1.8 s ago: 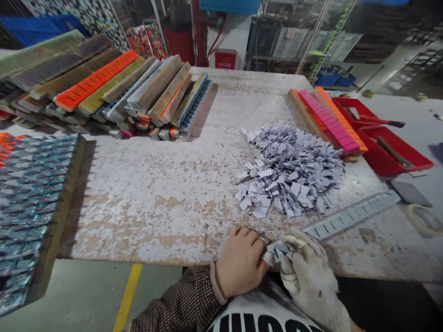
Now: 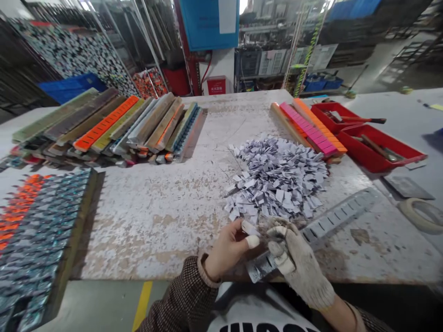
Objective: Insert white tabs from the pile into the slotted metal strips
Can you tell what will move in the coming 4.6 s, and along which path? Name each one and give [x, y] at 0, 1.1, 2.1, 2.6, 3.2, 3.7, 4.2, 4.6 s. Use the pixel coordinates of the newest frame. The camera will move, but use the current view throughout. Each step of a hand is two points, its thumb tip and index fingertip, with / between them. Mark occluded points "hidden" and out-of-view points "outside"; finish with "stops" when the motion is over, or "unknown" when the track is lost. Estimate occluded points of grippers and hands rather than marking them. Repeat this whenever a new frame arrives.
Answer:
grey slotted metal strip: [313, 232] [312, 233] [303, 238] [296, 241] [301, 239] stops
small white tab: [260, 235] [267, 242] [270, 260] hidden hidden hidden hidden hidden
small white tab: hidden hidden hidden hidden [253, 217] [273, 230] [275, 225] [272, 226]
left hand: [262, 241]/[255, 239] [267, 246]/[253, 255] [270, 287]/[262, 264] [257, 304]/[247, 283] [246, 216]/[249, 218] [271, 234]/[258, 244] [271, 229]/[257, 235] [262, 230]/[255, 234]
right hand: [274, 242]/[271, 234] [281, 244]/[276, 232] [277, 268]/[268, 264] [262, 286]/[261, 284] [274, 236]/[274, 237] [277, 228]/[269, 221] [286, 222]/[274, 212] [281, 226]/[272, 226]

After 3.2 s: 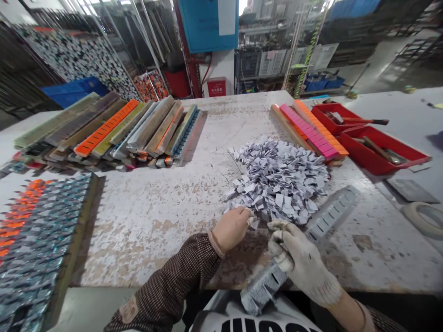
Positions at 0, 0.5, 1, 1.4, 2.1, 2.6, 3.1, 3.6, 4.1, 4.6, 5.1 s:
grey slotted metal strip: [302, 246] [301, 242] [299, 242] [299, 245] [302, 246] [296, 251] [292, 255] [293, 252] [292, 254] [294, 256] [291, 253]
small white tab: [253, 222] [272, 236] [275, 231] [272, 232] [273, 237] [280, 258] [273, 273] [272, 276] [271, 279] [276, 282] [274, 278]
left hand: [246, 221]/[249, 223] [271, 241]/[258, 251] [271, 235]/[257, 242] [262, 236]/[255, 240] [268, 252]/[259, 255] [258, 307]/[257, 272] [262, 312]/[257, 284] [263, 315]/[257, 288] [263, 316]/[257, 286] [264, 314]/[255, 289] [262, 313]/[257, 283]
right hand: [274, 243]/[274, 244] [277, 234]/[269, 227] [286, 228]/[274, 217] [281, 233]/[272, 232] [282, 236]/[274, 236] [282, 256]/[282, 261] [278, 276]/[272, 271] [278, 273]/[270, 269] [275, 274]/[271, 268] [279, 278]/[275, 275] [277, 275]/[268, 269]

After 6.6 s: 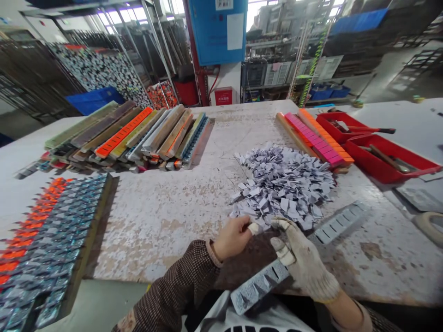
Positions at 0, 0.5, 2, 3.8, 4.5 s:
grey slotted metal strip: [301, 255] [300, 255] [297, 260] [290, 268] [297, 257]
small white tab: [262, 226] [275, 244] [284, 268] hidden hidden
left hand: [254, 227]/[252, 235] [275, 248]/[256, 257] [252, 315]/[252, 282] outside/[248, 299] [283, 276]/[264, 271]
right hand: [276, 237]/[274, 222] [281, 237]/[273, 230] [284, 268]/[286, 275] [284, 255]/[282, 244] [281, 254]/[270, 245]

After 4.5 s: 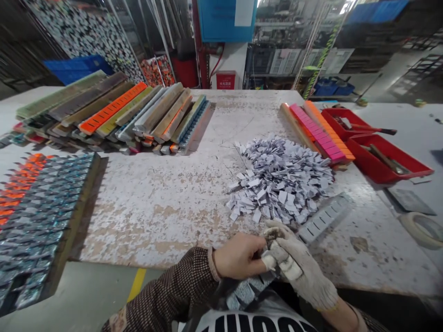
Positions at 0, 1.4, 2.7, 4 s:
grey slotted metal strip: [292, 248] [282, 259] [273, 258] [270, 261]
small white tab: [269, 254] [271, 276] [262, 275] hidden
left hand: [278, 266]/[258, 261] [248, 310]/[241, 279] [251, 312]/[238, 289] [236, 311]/[230, 287]
right hand: [277, 245]/[266, 235] [271, 280]/[268, 280] [266, 276]/[263, 272] [270, 242]/[266, 238]

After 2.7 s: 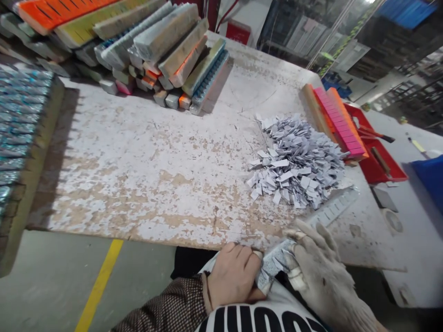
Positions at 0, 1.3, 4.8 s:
grey slotted metal strip: [301, 238] [299, 242] [335, 256]
left hand: [276, 287]/[257, 265] [257, 285]/[250, 263] [263, 257]/[261, 263]
right hand: [293, 254]/[288, 251] [302, 223]/[295, 219] [391, 222]/[361, 206]

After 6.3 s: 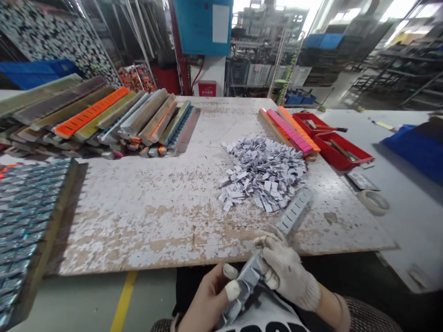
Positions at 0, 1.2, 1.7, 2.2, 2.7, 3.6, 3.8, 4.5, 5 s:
grey slotted metal strip: [267, 251] [273, 234] [270, 235] [268, 239] [268, 240] [270, 240] [269, 242] [268, 240] [265, 240]
small white tab: hidden [270, 171] [274, 202] [280, 214] [283, 212] [267, 240] [265, 239] hidden hidden
left hand: [244, 286]/[238, 286] [268, 185]/[270, 177] [278, 199]/[267, 201] [284, 216]/[264, 223] [275, 215]/[264, 220] [265, 282]/[259, 252] [265, 283]/[260, 249] [268, 288]/[260, 247] [233, 199]/[236, 196]
right hand: [264, 258]/[257, 260] [289, 210]/[284, 200] [278, 208]/[273, 204] [283, 211]/[274, 206] [284, 211]/[280, 202] [273, 243]/[267, 242] [272, 248]/[261, 241] [268, 245]/[256, 237] [274, 222]/[266, 212]

